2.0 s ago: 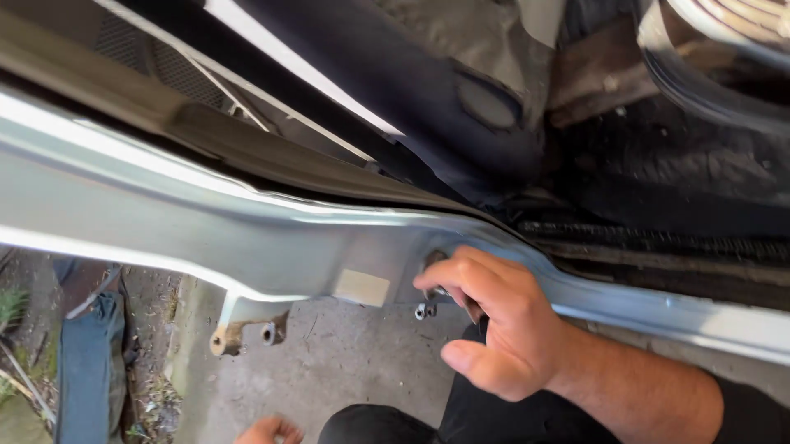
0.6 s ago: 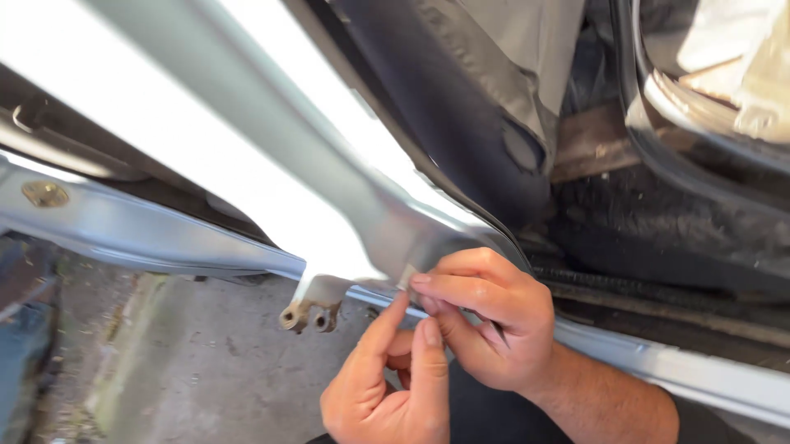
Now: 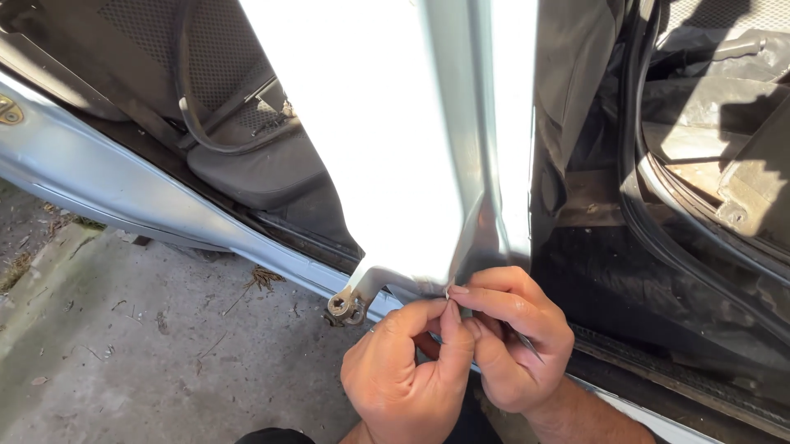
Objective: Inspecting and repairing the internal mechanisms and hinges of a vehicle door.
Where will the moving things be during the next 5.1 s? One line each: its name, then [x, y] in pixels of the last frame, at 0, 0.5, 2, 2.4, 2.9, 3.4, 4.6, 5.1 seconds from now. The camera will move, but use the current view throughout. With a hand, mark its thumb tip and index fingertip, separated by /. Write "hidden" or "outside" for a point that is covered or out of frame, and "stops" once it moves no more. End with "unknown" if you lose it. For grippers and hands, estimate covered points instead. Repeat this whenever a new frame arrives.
left hand: [457, 310]/[442, 308] [459, 316]/[442, 308] [423, 322]/[419, 329] [438, 321]/[427, 315] [453, 316]/[442, 321] [447, 306]/[440, 314] [445, 316]/[438, 314] [443, 314]/[438, 317]
right hand: [466, 326]/[454, 299] [525, 337]/[481, 319] [473, 317]/[501, 308] [468, 310]/[490, 299] [460, 317]/[478, 302] [461, 312]/[475, 300] stops

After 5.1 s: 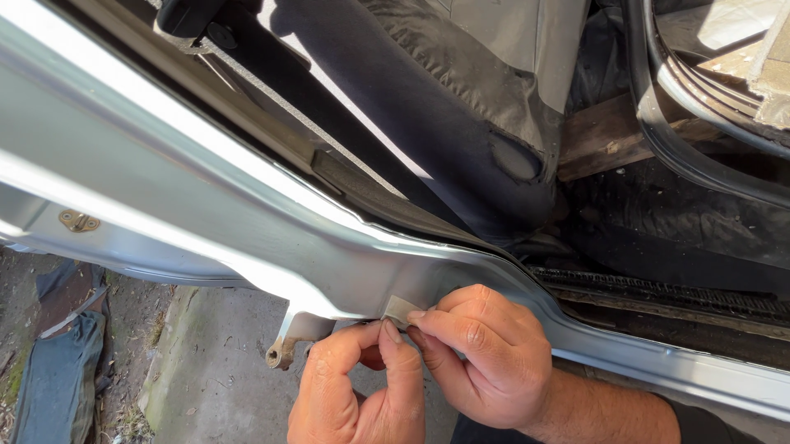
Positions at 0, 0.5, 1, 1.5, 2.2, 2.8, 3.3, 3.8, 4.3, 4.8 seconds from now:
small thin metal blade: [400, 322] [400, 321] [404, 321] [402, 322] [404, 323] [410, 325] [447, 310] [460, 308] [453, 316] [422, 317]
left hand: [398, 334]/[391, 340] [402, 336]/[393, 342] [406, 331]/[395, 338] [397, 330]/[390, 336] [387, 339]/[384, 337] [396, 337]/[381, 334] [398, 332]/[384, 335] [394, 320]/[384, 330] [416, 334]/[398, 358] [407, 333]/[396, 333]
right hand: [414, 326]/[417, 323] [413, 327]/[417, 322] [409, 332]/[412, 315] [411, 331]/[411, 320] [413, 335]/[416, 322] [419, 337]/[421, 324] [455, 323]/[463, 313] [467, 323]/[475, 311] [462, 328]/[470, 318] [430, 322]/[430, 314]

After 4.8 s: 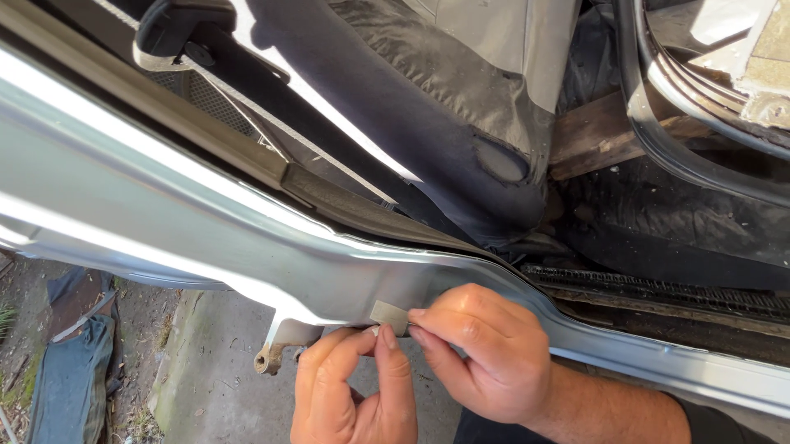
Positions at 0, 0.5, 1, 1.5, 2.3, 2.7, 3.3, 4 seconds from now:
small thin metal blade: [406, 322] [390, 324] [386, 324] [388, 324] [394, 329] [397, 328] [404, 333] [411, 334]
right hand: [414, 326]/[413, 319] [401, 330]/[399, 322] [397, 329]/[397, 322] [398, 338]/[397, 326] [405, 341]/[403, 329] [410, 338]/[408, 326] [415, 344]/[414, 330] [421, 346]/[422, 335]

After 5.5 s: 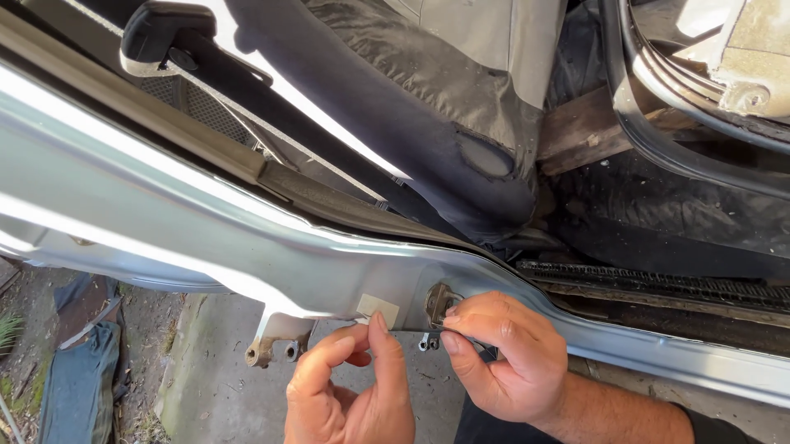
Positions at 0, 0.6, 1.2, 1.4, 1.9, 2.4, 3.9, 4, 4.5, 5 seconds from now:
small thin metal blade: [437, 327] [423, 331] [418, 331] [418, 331] [423, 330] [422, 329] [405, 332] stops
strip of masking tape: [364, 322] [374, 335] [393, 335] [378, 336] [389, 330] [393, 338] hidden hidden [373, 390] [368, 389]
left hand: [381, 328]/[361, 345] [391, 335]/[354, 364] [411, 342]/[404, 384] [398, 335]/[362, 328] [392, 337]/[390, 342] [403, 352]/[403, 354] [385, 382]/[370, 419] [395, 380]/[376, 420] [412, 362]/[395, 387] [404, 364]/[390, 387]
right hand: [445, 337]/[453, 327] [431, 339]/[438, 333] [430, 340]/[434, 331] [430, 341]/[435, 332] [434, 338]/[438, 332] [432, 338]/[437, 330] [414, 345]/[413, 346] stops

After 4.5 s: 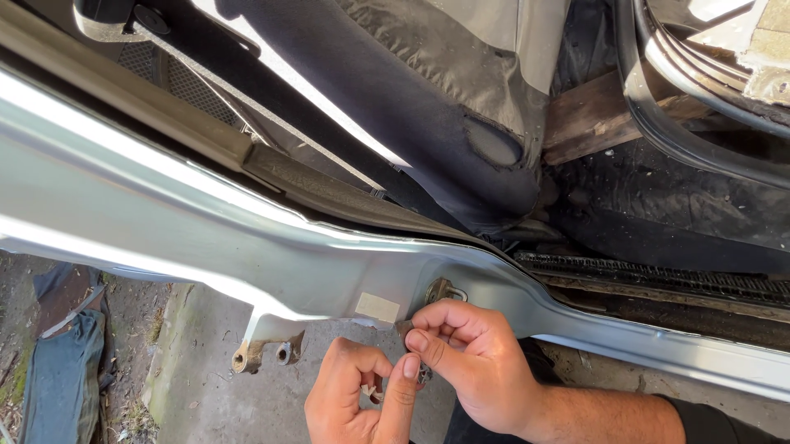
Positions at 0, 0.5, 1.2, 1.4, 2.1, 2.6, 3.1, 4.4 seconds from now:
small thin metal blade: [405, 329] [404, 329] [404, 329] [405, 329] [406, 330] [405, 329] [422, 324] [383, 326]
strip of masking tape: [373, 392] [368, 391] [366, 391] [364, 393] [364, 399] [364, 398] [354, 412] hidden
left hand: [414, 363]/[397, 388] [406, 364]/[391, 389] [405, 367]/[388, 393] [400, 369]/[386, 391] [399, 372]/[382, 400] [399, 372]/[381, 401] [400, 369]/[365, 411] [388, 364]/[385, 359]
right hand: [417, 345]/[411, 343] [418, 343]/[412, 346] [416, 344]/[412, 347] [417, 343]/[413, 346] [418, 343]/[414, 346] [416, 344]/[414, 346] [432, 339]/[430, 337] [395, 335]/[398, 329]

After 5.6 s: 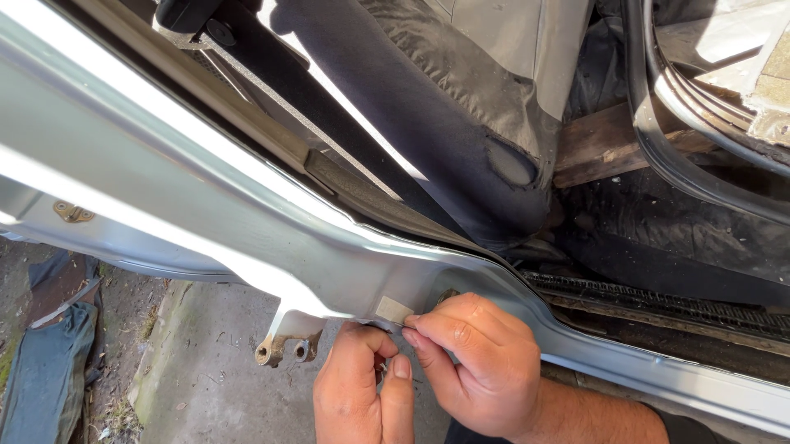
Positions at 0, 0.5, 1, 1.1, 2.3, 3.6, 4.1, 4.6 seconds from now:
small thin metal blade: [399, 326] [395, 324] [394, 388] [403, 360] [408, 336] stops
left hand: [402, 370]/[399, 361] [365, 392]/[358, 394] [319, 439]/[312, 431] [361, 420]/[337, 442] [408, 374]/[405, 351] [414, 371]/[411, 351] stops
right hand: [408, 333]/[411, 326] [404, 333]/[403, 329] [403, 400]/[406, 392] [411, 373]/[411, 362] [412, 357]/[408, 353] [426, 349]/[419, 342] stops

